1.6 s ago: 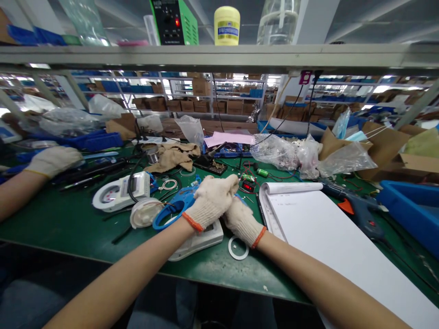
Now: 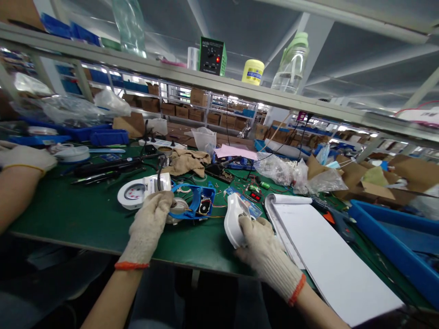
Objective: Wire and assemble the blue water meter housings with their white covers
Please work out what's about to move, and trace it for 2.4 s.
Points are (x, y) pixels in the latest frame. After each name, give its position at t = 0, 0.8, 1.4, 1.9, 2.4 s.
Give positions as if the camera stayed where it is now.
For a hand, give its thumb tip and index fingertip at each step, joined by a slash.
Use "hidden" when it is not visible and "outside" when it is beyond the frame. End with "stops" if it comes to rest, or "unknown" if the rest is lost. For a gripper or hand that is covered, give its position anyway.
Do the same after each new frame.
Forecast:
blue water meter housing: (193, 202) (208, 215) (212, 219) (221, 222) (221, 221)
white meter cover: (237, 220) (251, 202) (237, 208) (256, 203) (256, 213)
round white meter insert: (177, 211) (193, 237) (198, 250) (211, 237) (210, 234)
left hand: (168, 194)/(171, 198) (193, 220)/(192, 215) (199, 227)/(196, 230) (221, 250)/(218, 238) (218, 246)/(221, 241)
right hand: (241, 252)/(241, 228) (249, 225)/(251, 212) (246, 228)/(245, 205) (266, 212)/(276, 201) (244, 240)/(245, 223)

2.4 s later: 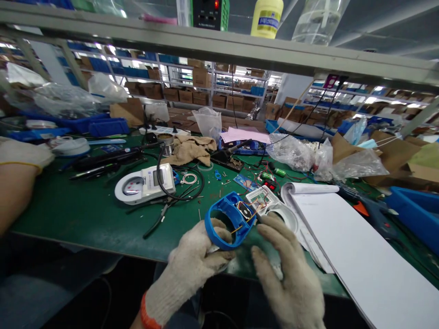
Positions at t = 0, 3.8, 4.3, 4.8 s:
blue water meter housing: (230, 220) (238, 234) (238, 229) (247, 208)
round white meter insert: (218, 235) (205, 235) stops
left hand: (228, 251)/(231, 243) (143, 156)/(143, 160) (157, 163)/(150, 165) (219, 228)/(218, 213)
right hand: (260, 247)/(261, 226) (229, 282)/(233, 274) (235, 278)/(236, 269) (234, 243)/(229, 227)

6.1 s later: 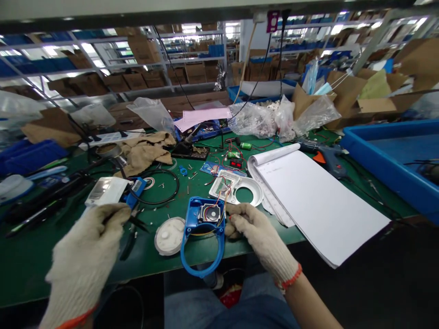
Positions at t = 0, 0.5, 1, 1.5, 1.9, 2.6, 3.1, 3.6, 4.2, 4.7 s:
blue water meter housing: (204, 232) (210, 238) (210, 238) (204, 242) (202, 239) (206, 242) (206, 243) stops
round white meter insert: (170, 236) (170, 236) (170, 236) (170, 236) (170, 236) (170, 236) (170, 236) (170, 236) (191, 255) (191, 256)
metal tweezers: (136, 222) (185, 209) (226, 198) (221, 193) (222, 191) (220, 191) (217, 192) (214, 214) (211, 217) (211, 220)
left hand: (120, 212)/(119, 209) (190, 202)/(191, 193) (228, 204)/(220, 208) (232, 202)/(225, 207) (233, 202)/(228, 207) (231, 198)/(227, 202) (232, 200)/(227, 201) (221, 215)/(225, 216) (216, 218)/(218, 219) (207, 220)/(214, 218)
right hand: (232, 214)/(228, 212) (238, 211)/(239, 210) (244, 216)/(244, 214) (225, 215)/(224, 213) (223, 216)/(223, 217) (224, 217)/(224, 213) (221, 214)/(230, 215) (228, 213)/(232, 213) (224, 207)/(225, 205) (224, 208)/(228, 202)

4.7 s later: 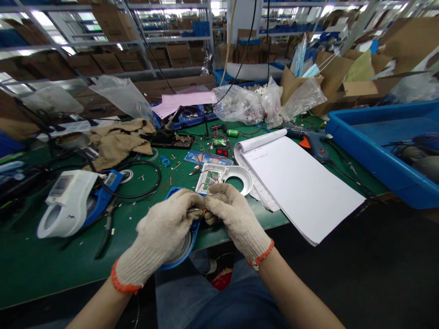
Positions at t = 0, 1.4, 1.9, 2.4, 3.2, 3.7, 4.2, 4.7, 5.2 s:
blue water meter housing: (189, 233) (190, 232) (188, 237) (183, 209) (173, 227) (168, 228) (171, 225) (171, 223) (170, 221)
round white meter insert: (176, 247) (179, 248) hidden hidden (159, 244) (136, 252) (142, 246) stops
metal tweezers: (194, 210) (189, 210) (192, 216) (195, 222) (119, 241) (136, 255) (152, 268) (152, 268) (167, 248)
left hand: (189, 210)/(198, 207) (188, 214)/(200, 207) (204, 213)/(207, 208) (199, 221)/(202, 219) (151, 230)/(147, 214) unknown
right hand: (205, 196)/(211, 190) (205, 197)/(211, 187) (209, 198)/(215, 192) (213, 194)/(217, 191) (196, 204)/(203, 217) (210, 187)/(213, 194) (191, 221)/(197, 207) (192, 216)/(196, 205) (193, 221)/(195, 211)

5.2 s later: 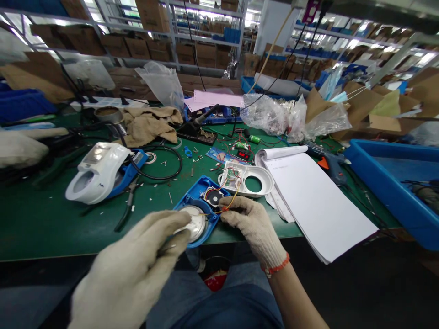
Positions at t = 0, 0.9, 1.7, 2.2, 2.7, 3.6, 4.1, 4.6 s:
blue water meter housing: (200, 210) (209, 193) (210, 196) (203, 192) (209, 191) (202, 194) (199, 208) (200, 210)
round white meter insert: (193, 224) hidden (206, 227) hidden hidden hidden (190, 221) (191, 222)
metal tweezers: (189, 236) (216, 210) (221, 208) (224, 208) (218, 207) (215, 216) (172, 209) hidden
right hand: (221, 215)/(220, 206) (227, 211)/(232, 203) (227, 200)/(235, 198) (237, 198)/(235, 199) (236, 192)/(239, 206) (223, 200)/(226, 211) (220, 202)/(220, 207) (222, 204)/(220, 206)

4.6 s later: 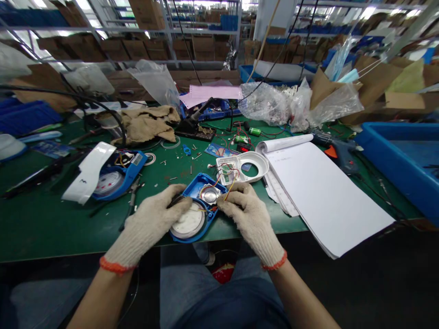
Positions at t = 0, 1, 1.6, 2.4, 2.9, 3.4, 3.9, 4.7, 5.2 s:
blue water meter housing: (197, 207) (193, 194) (192, 202) (189, 198) (189, 199) (175, 196) (151, 194) (174, 208) (182, 209)
white meter cover: (241, 168) (242, 172) (242, 172) (242, 172) (242, 172) (237, 165) (221, 148) (231, 172) (231, 172)
round white meter insert: (188, 220) (184, 205) (181, 210) (179, 208) (178, 209) (164, 212) (142, 208) (165, 217) (170, 218)
metal tweezers: hidden hidden (112, 257) (168, 245) (166, 239) (161, 266) (123, 254) (80, 205) (167, 173)
right hand: (219, 201)/(217, 203) (210, 189)/(213, 199) (205, 203)/(210, 212) (207, 205)/(207, 209) (207, 206)/(205, 207) (188, 210)/(184, 210) (165, 204)/(166, 206) (191, 202)/(195, 209) (221, 206)/(218, 195)

